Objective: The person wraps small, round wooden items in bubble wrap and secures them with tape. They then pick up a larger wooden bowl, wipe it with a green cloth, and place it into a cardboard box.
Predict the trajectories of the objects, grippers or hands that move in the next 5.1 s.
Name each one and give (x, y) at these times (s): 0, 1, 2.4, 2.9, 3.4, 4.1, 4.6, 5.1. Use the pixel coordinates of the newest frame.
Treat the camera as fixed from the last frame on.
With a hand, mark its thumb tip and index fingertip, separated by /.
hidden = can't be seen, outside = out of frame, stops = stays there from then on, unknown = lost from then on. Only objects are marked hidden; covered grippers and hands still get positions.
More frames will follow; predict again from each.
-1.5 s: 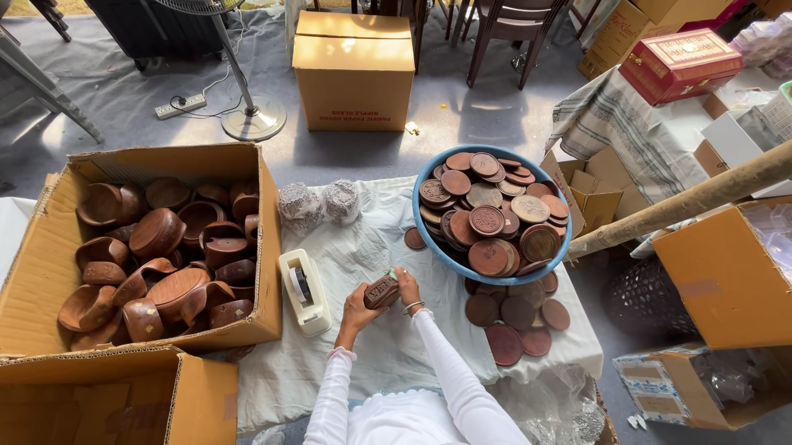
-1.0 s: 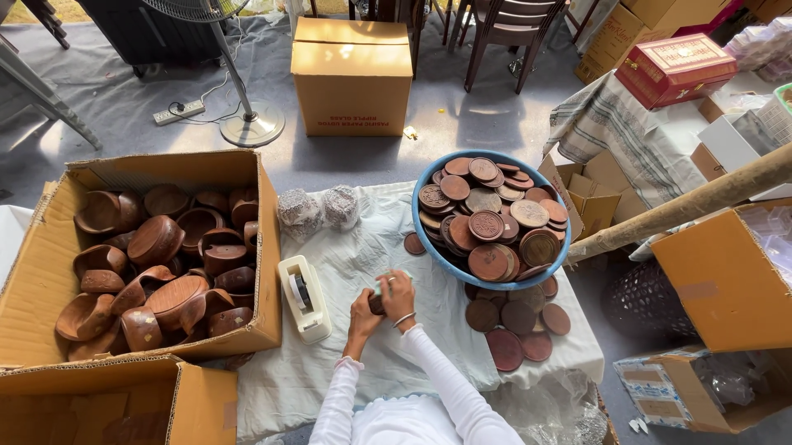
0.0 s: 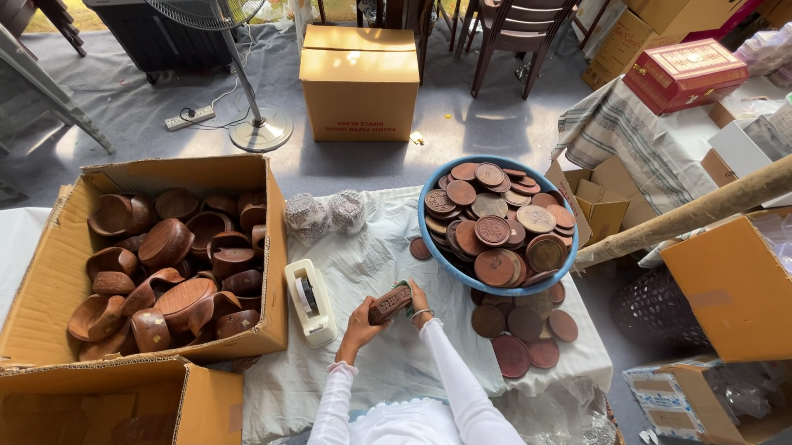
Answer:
carved round wooden bowl: (390, 303) (392, 303) (377, 309) (373, 303) (372, 325) (380, 306) stops
green cloth: (407, 303) (401, 289) (387, 288) (361, 308) (360, 298) (363, 307) (388, 289) (374, 301)
left hand: (390, 321)/(378, 303) (387, 315)/(381, 296) (387, 322)/(372, 310) (356, 306)/(358, 296) (355, 303)/(358, 301) (366, 304)/(365, 303) (357, 295)/(364, 302) (355, 295)/(361, 299)
right hand: (408, 276)/(393, 281) (409, 284)/(402, 285) (387, 284)/(385, 278) (371, 307)/(369, 291) (367, 295)/(360, 284) (365, 313)/(358, 296) (388, 293)/(386, 281) (372, 304)/(374, 290)

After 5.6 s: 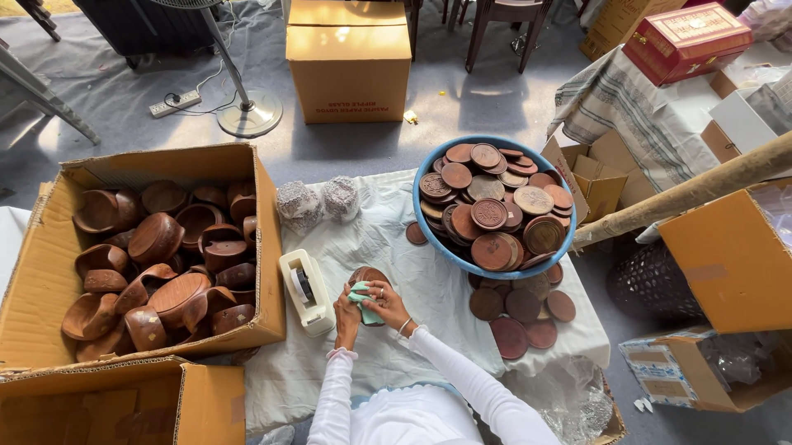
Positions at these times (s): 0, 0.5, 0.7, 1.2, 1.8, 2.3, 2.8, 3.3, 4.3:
green cloth: (364, 300) (364, 294) (379, 280) (373, 285) (361, 279) (365, 299) (377, 288) (353, 285) (365, 281)
right hand: (367, 298)/(365, 286) (366, 284)/(365, 276) (375, 277)/(374, 269) (371, 284)/(372, 276) (361, 273)/(363, 266) (368, 295)/(368, 285) (379, 290)/(378, 277) (357, 287)/(356, 276) (366, 274)/(367, 269)

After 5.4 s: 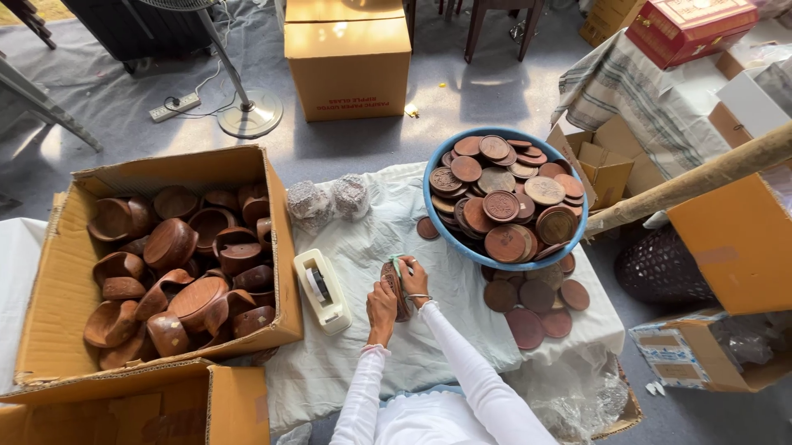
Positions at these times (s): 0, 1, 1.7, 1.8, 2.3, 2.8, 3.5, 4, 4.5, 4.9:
green cloth: (400, 265) (412, 288) (402, 300) (397, 294) (410, 311) (410, 277) (407, 301) (391, 289) (402, 306) (401, 271)
left hand: (384, 276)/(386, 288) (374, 276)/(381, 284) (379, 278)/(383, 284) (378, 278)/(382, 285) (370, 279)/(379, 293) (373, 279)/(382, 291) (369, 279)/(377, 293) stops
right hand: (401, 260)/(400, 259) (411, 288)/(417, 279) (396, 303)/(404, 288) (393, 293)/(400, 276) (412, 322)/(406, 313) (406, 274)/(408, 265) (406, 297)/(406, 284) (392, 285)/(386, 270) (405, 299)/(403, 285) (400, 268)/(401, 255)

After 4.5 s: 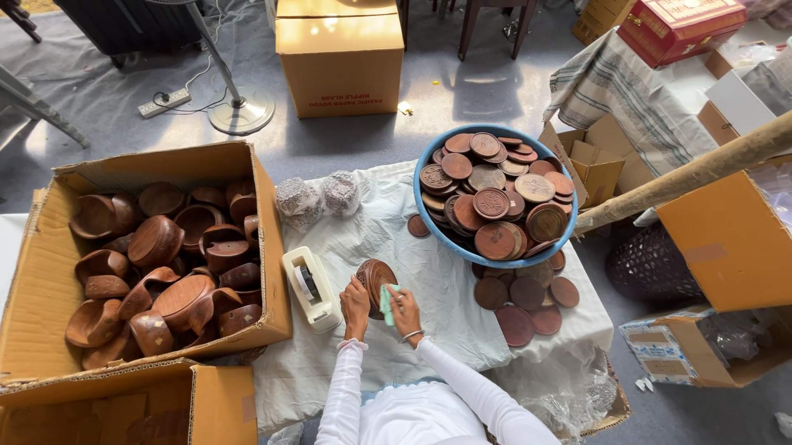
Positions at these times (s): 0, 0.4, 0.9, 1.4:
green cloth: (387, 303) (387, 268) (371, 278) (385, 301)
right hand: (391, 296)/(389, 282) (386, 265)/(387, 252) (373, 273)/(372, 262) (386, 294)/(386, 283)

